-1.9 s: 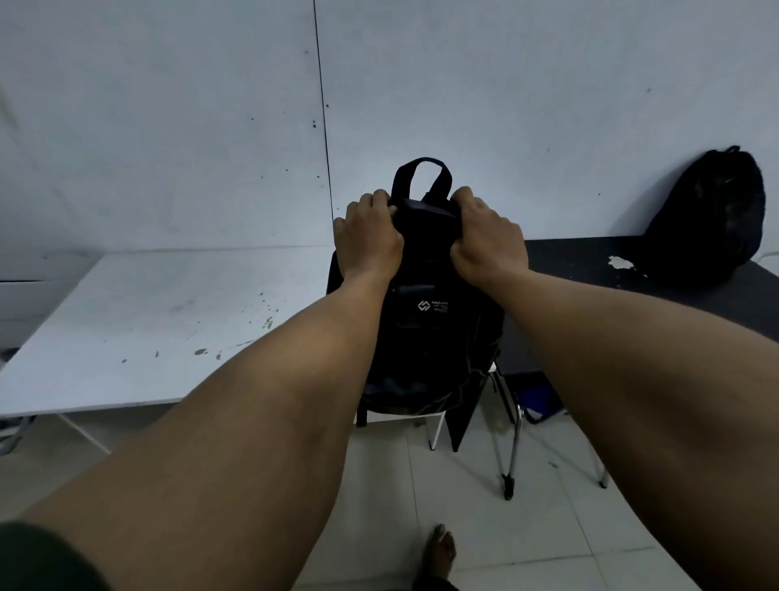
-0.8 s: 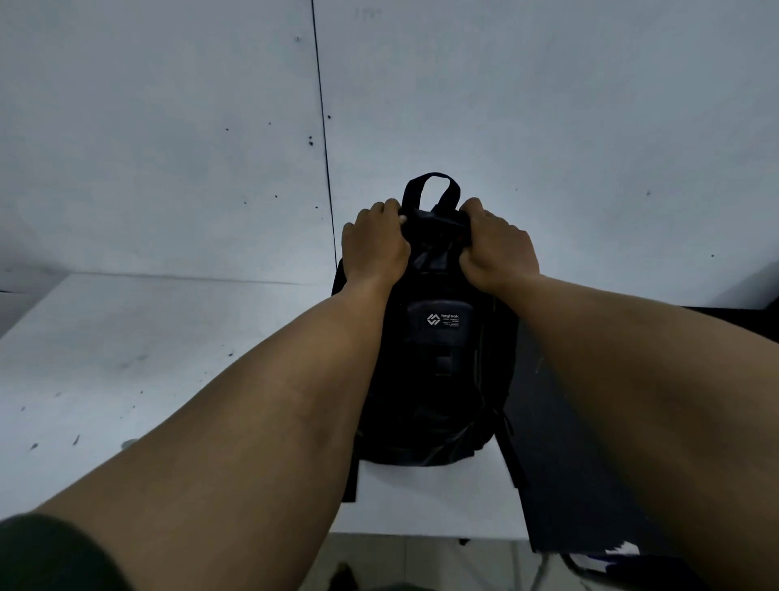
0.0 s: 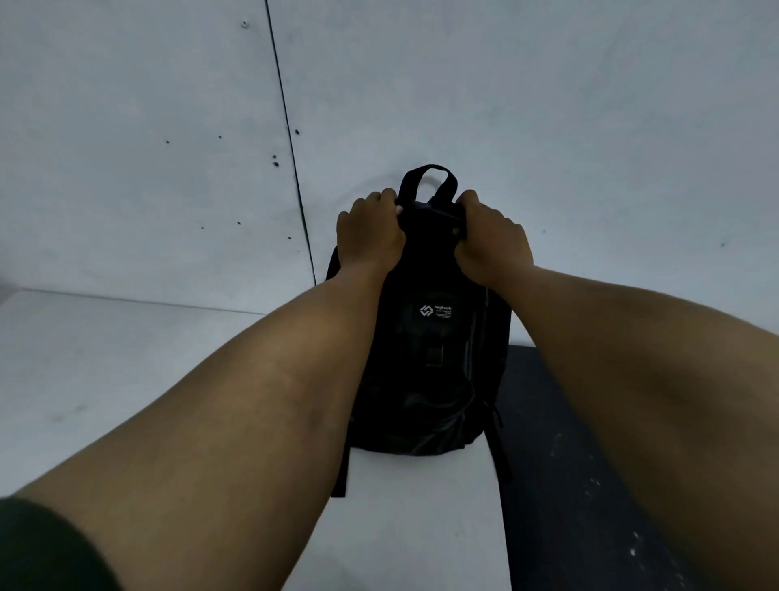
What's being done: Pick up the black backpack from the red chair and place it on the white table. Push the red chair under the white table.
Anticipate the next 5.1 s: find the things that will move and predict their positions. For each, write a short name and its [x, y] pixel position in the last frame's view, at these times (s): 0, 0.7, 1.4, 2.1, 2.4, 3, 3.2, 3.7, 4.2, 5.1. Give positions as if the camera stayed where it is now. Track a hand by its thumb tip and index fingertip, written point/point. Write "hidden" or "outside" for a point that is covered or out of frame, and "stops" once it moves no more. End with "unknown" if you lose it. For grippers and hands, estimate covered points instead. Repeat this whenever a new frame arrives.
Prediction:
black backpack with white logo: [425, 327] [425, 312] [428, 301] [430, 282] stops
left hand: [388, 204]/[387, 205] [401, 184]/[382, 183] [412, 219]/[397, 187] [401, 346]/[397, 334] [351, 531]/[347, 506] outside outside outside outside unknown
right hand: [470, 238]/[467, 220] [464, 215]/[478, 182] [436, 234]/[455, 188] [411, 348]/[425, 308] [373, 545]/[390, 518] outside outside outside outside unknown

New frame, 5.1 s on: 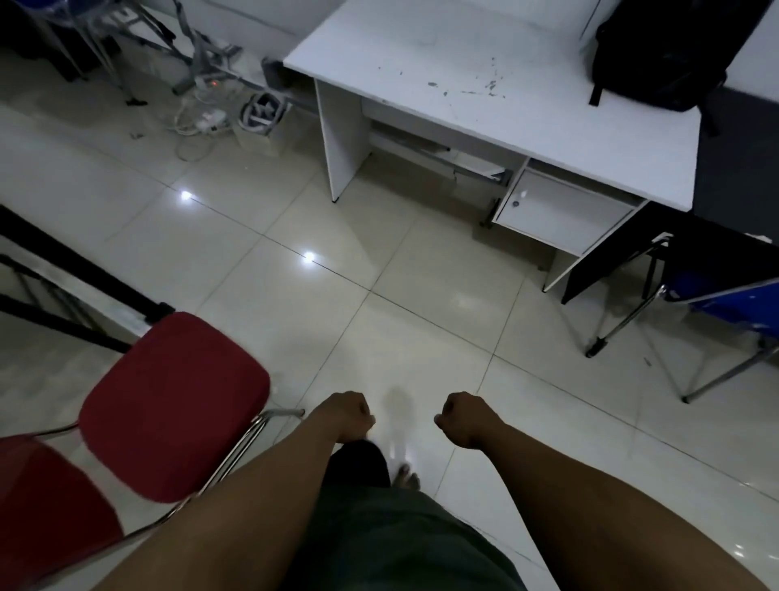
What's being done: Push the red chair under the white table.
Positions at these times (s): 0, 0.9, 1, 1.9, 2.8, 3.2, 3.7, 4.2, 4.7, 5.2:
red chair with metal frame: [152, 426] [152, 426] [152, 426] [152, 426] [152, 426] [186, 411] [183, 409] [189, 408] [194, 405] [204, 395]
left hand: [373, 413]/[365, 412] [150, 510]/[145, 518] [140, 526]/[139, 532] outside outside outside outside outside outside outside
right hand: [440, 414]/[453, 418] [222, 519]/[241, 522] [215, 532]/[236, 533] outside outside outside outside outside outside outside

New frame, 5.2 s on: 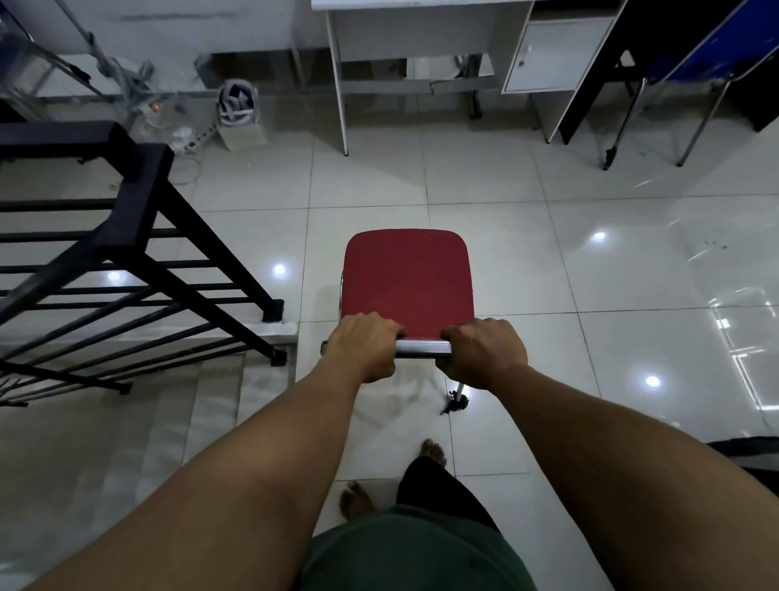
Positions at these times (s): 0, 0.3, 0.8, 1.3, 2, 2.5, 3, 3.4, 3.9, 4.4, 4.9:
red chair with metal frame: [408, 300] [412, 286] [418, 292] [425, 276] [425, 251] [424, 218] [423, 186] [426, 171] [432, 138] [438, 120] [433, 104]
left hand: [386, 353]/[404, 338] [395, 330]/[410, 314] [408, 339]/[424, 323] [422, 310]/[436, 291] [418, 269]/[433, 251] [416, 220]/[430, 208] [408, 170]/[423, 161] [411, 148]/[424, 140] [422, 102]/[436, 96] [439, 78]/[447, 73] [429, 60]/[439, 53]
right hand: [441, 353]/[453, 346] [444, 331]/[455, 324] [489, 343]/[470, 338] [496, 310]/[482, 308] [489, 270]/[475, 269] [480, 219]/[467, 218] [467, 175]/[455, 174] [468, 152]/[458, 151] [472, 109]/[463, 110] [488, 80]/[477, 84] [476, 59]/[467, 63]

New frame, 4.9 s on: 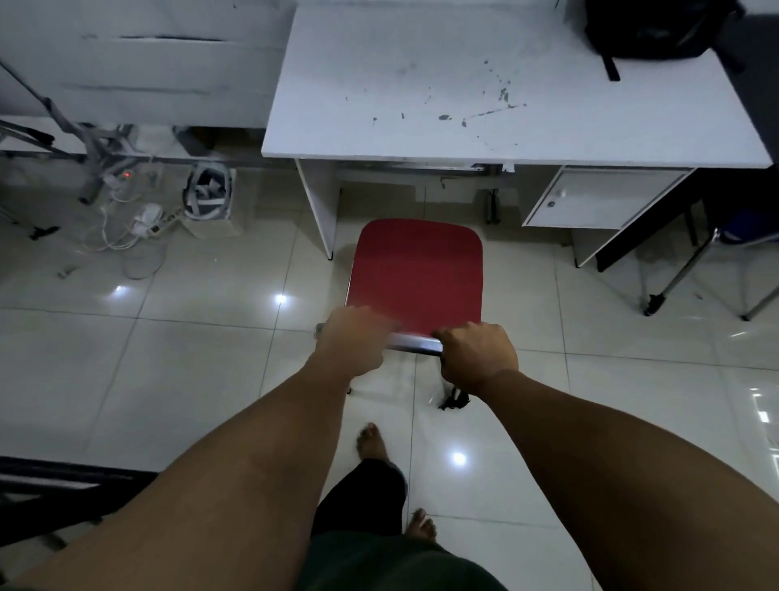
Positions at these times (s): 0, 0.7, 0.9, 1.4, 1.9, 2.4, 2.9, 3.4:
red chair with metal frame: [415, 290] [408, 225] [410, 213] [423, 183] [437, 153] [437, 142] stops
left hand: [379, 343]/[400, 322] [388, 273]/[406, 264] [399, 263]/[413, 255] [414, 226]/[428, 216] [428, 182]/[438, 169] [412, 151]/[424, 143] [406, 150]/[420, 143] [405, 146]/[424, 138]
right hand: [453, 353]/[442, 347] [460, 278]/[445, 271] [467, 270]/[455, 262] [476, 227]/[463, 223] [482, 178]/[465, 171] [465, 146]/[452, 141] stops

